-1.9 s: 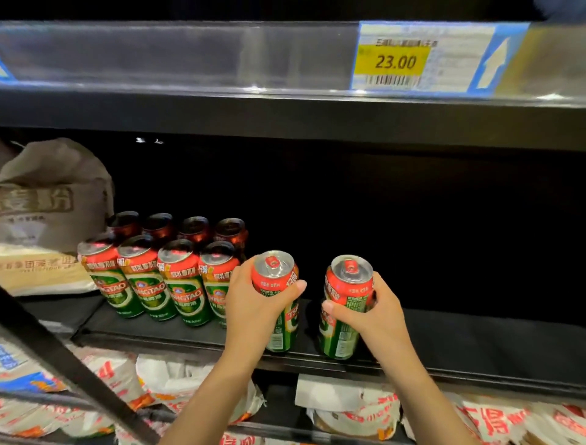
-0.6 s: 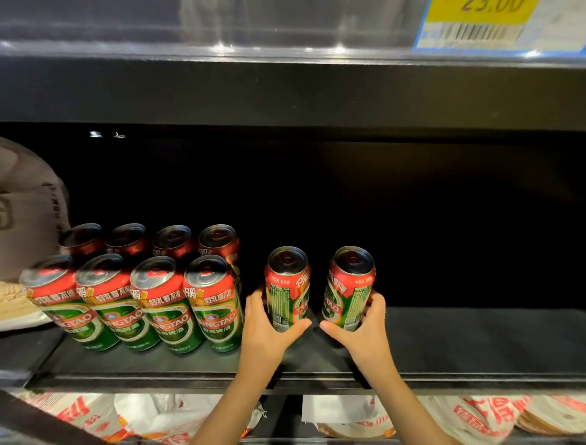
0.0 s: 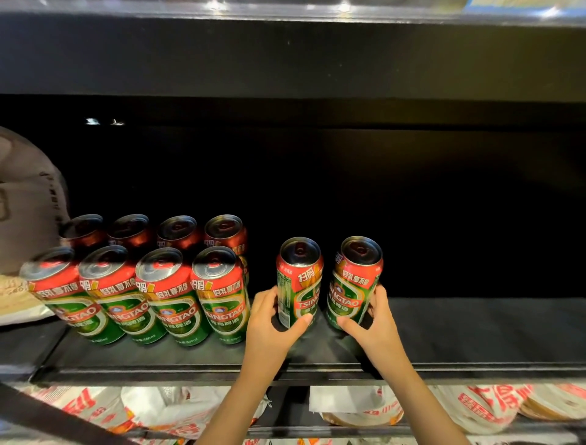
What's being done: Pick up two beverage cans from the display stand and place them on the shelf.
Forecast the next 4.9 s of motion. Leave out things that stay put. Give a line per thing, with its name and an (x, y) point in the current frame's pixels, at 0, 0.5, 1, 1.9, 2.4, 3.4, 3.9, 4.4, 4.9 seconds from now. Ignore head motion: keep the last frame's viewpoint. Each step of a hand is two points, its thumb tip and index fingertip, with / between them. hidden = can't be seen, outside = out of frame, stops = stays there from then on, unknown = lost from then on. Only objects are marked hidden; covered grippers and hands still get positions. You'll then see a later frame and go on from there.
tall green and red Tsingtao beer can: (299, 281) (299, 282) (301, 283) (298, 281) (289, 276) (275, 260) stops
tall green and red Tsingtao beer can: (353, 283) (352, 284) (349, 280) (344, 279) (332, 274) (317, 261) (316, 258) (316, 254) (316, 253)
left hand: (310, 316)/(293, 289) (312, 321)/(285, 289) (319, 322)/(289, 288) (312, 322)/(280, 295) (300, 315)/(268, 291) (289, 294)/(255, 285) (288, 293)/(251, 286) (285, 296)/(253, 287) (285, 303)/(256, 286)
right hand: (335, 319)/(354, 286) (332, 321)/(351, 293) (327, 318)/(346, 288) (327, 321)/(339, 289) (318, 317)/(330, 289) (304, 303)/(319, 282) (306, 298)/(320, 279) (307, 293)/(321, 275) (307, 292)/(321, 276)

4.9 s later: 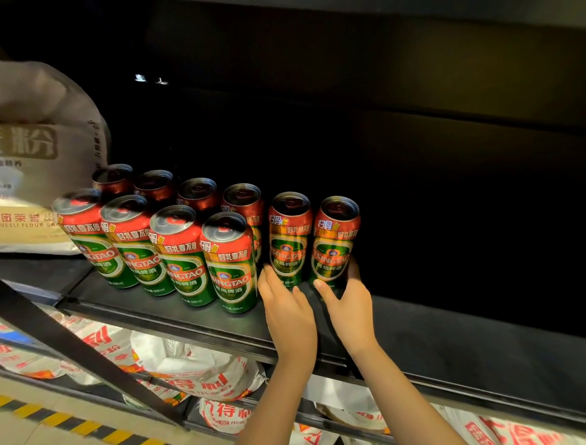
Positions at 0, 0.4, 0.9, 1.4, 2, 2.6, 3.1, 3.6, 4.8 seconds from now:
left hand: (292, 285)/(266, 262) (294, 293)/(269, 265) (298, 320)/(295, 292) outside unknown
right hand: (317, 279)/(335, 265) (314, 279)/(335, 260) (336, 310)/(359, 289) unknown

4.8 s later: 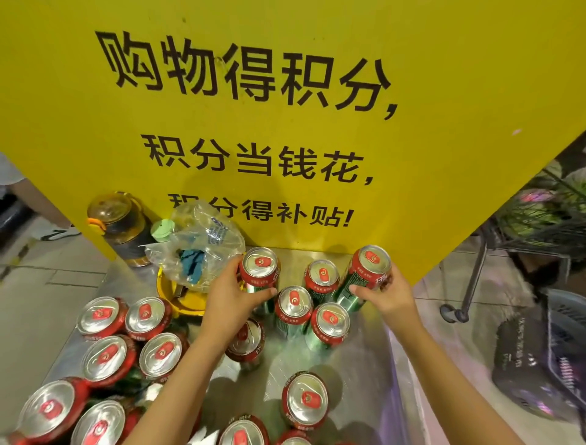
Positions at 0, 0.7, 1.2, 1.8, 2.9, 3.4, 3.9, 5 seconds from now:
tall green and red Tsingtao beer can: (260, 278) (245, 279) hidden hidden hidden hidden hidden hidden
tall green and red Tsingtao beer can: (364, 277) (436, 280) outside hidden hidden hidden hidden hidden
left hand: (278, 291)/(257, 257) (274, 297)/(227, 226) unknown
right hand: (348, 290)/(365, 262) (424, 300)/(442, 243) outside unknown

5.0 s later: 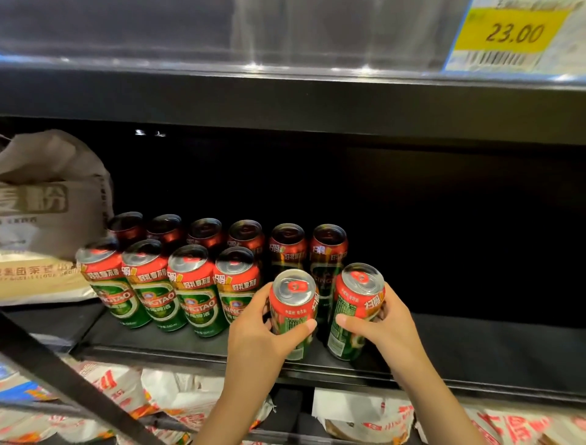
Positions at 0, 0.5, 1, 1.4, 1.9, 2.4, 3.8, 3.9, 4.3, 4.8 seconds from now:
tall green and red Tsingtao beer can: (354, 310) (351, 305) (353, 306) (350, 305) (348, 305) (349, 306) (348, 306) (348, 306) (347, 306) (344, 303)
left hand: (313, 327)/(291, 284) (314, 318)/(283, 275) (317, 341)/(277, 306) (312, 342)/(285, 308) (309, 343)/(286, 311) (306, 348)/(283, 308) (315, 343)/(281, 310) (313, 343)/(281, 309) (305, 346)/(279, 310) (311, 344)/(280, 311)
right hand: (333, 324)/(351, 284) (323, 330)/(353, 285) (329, 343)/(346, 305) (324, 341)/(346, 304) (323, 342)/(341, 311) (329, 343)/(345, 311) (324, 345)/(344, 313) (325, 345)/(344, 314) (328, 346)/(343, 316) (327, 344)/(340, 310)

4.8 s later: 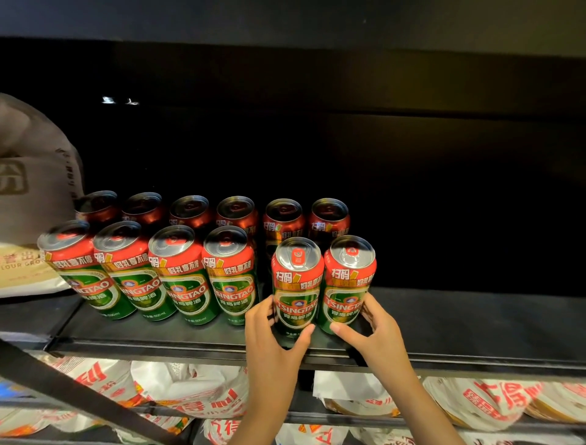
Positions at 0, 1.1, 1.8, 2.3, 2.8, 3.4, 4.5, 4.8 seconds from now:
tall green and red Tsingtao beer can: (297, 286) (285, 277) (285, 276) (284, 277) (281, 278) hidden hidden hidden
tall green and red Tsingtao beer can: (346, 283) (335, 277) (333, 274) (332, 276) (329, 279) hidden hidden hidden
left hand: (312, 326)/(277, 294) (297, 318)/(266, 291) (297, 315)/(263, 289) (288, 333)/(264, 297) (349, 409)/(356, 384) unknown
right hand: (329, 326)/(341, 290) (318, 321)/(335, 287) (316, 315)/(330, 285) (322, 321)/(341, 286) outside/(432, 427) unknown

